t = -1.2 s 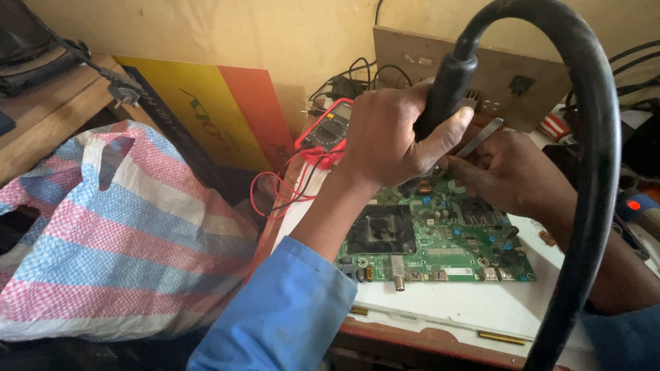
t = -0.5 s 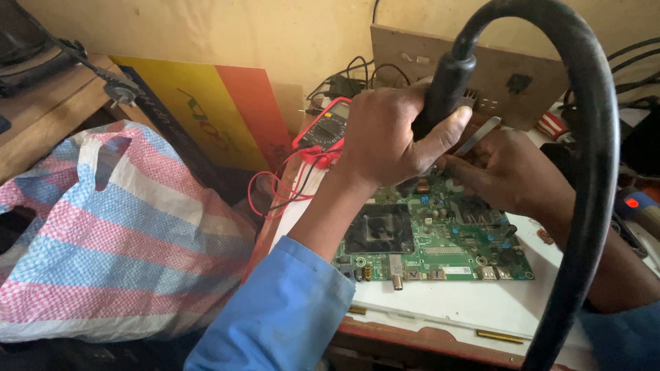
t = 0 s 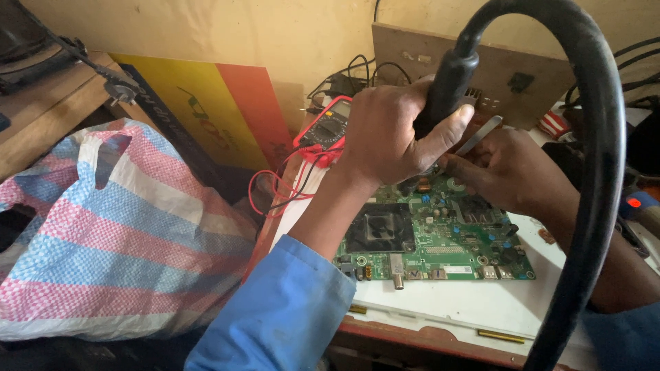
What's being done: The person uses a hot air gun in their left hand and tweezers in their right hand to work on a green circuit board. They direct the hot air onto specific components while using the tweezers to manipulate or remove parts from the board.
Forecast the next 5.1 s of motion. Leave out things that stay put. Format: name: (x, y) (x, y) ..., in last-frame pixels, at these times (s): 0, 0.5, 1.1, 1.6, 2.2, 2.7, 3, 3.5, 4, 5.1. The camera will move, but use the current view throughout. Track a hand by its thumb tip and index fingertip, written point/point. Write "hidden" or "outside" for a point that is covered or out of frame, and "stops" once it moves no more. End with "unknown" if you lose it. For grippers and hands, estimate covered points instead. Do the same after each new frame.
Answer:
black hot air gun: (438, 107) (438, 108) (437, 110) (438, 110) (447, 100) (478, 110) (469, 104) (457, 97) (494, 116) (514, 112)
metal tweezers: (466, 147) (466, 148) (466, 148) (467, 148) (488, 113) (476, 90) (468, 74) (449, 65) (475, 79) (417, 113)
left hand: (466, 111)/(438, 119) (465, 112)/(440, 119) (466, 112)/(441, 117) (465, 112)/(443, 117) (477, 103)/(445, 123) (506, 119)/(481, 122) (501, 119)/(492, 122) (491, 97)/(470, 116) (522, 127)/(508, 103) (421, 125)/(417, 127)
right hand: (446, 162)/(468, 183) (445, 161)/(463, 183) (446, 162)/(470, 188) (445, 161)/(468, 188) (459, 138)/(456, 147) (468, 132)/(465, 144) (463, 130)/(468, 151) (445, 154)/(467, 147) (483, 137)/(506, 153) (486, 117)/(511, 140)

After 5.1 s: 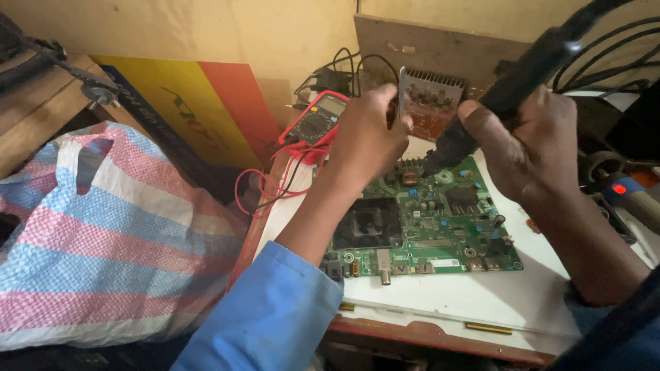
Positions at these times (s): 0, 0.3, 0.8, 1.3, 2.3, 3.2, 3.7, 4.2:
metal tweezers: (401, 107) (401, 111) (398, 117) (391, 124) stops
left hand: (405, 119)/(402, 121) (410, 118)/(409, 117) (406, 125)/(404, 123) (403, 123)/(400, 126) (394, 118)/(389, 117) (394, 119)/(384, 122) (395, 119)/(386, 120) (398, 113)/(389, 107)
right hand: (469, 108)/(495, 132) (462, 110)/(492, 139) (468, 104)/(500, 135) (470, 103)/(486, 132) (473, 98)/(499, 130) (474, 98)/(501, 136) (475, 96)/(497, 131) (486, 95)/(500, 129)

